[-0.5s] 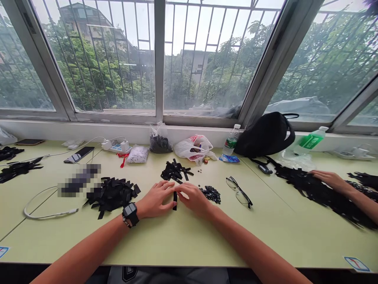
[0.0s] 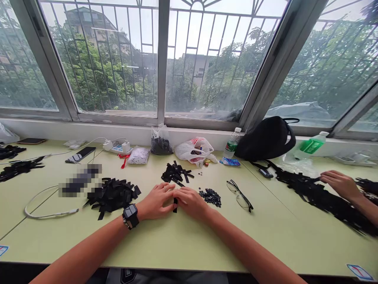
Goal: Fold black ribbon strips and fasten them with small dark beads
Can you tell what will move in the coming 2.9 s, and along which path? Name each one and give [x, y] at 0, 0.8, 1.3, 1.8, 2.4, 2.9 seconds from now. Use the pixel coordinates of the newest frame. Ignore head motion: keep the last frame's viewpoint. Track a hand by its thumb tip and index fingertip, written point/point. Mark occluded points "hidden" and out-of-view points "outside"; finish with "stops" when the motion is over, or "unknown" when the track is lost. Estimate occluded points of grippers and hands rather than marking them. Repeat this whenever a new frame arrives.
black ribbon strip: [175, 203] [176, 204] [175, 204] [175, 204] [175, 197] [176, 194]
left hand: [175, 207]/[181, 195] [174, 207]/[180, 198] [173, 206]/[179, 199] [173, 205]/[180, 198] [173, 193]/[179, 195] [174, 195]/[177, 192]
right hand: [179, 198]/[173, 201] [182, 204]/[175, 206] [182, 204]/[177, 208] [181, 205]/[177, 208] [179, 204]/[175, 198] [178, 199]/[179, 198]

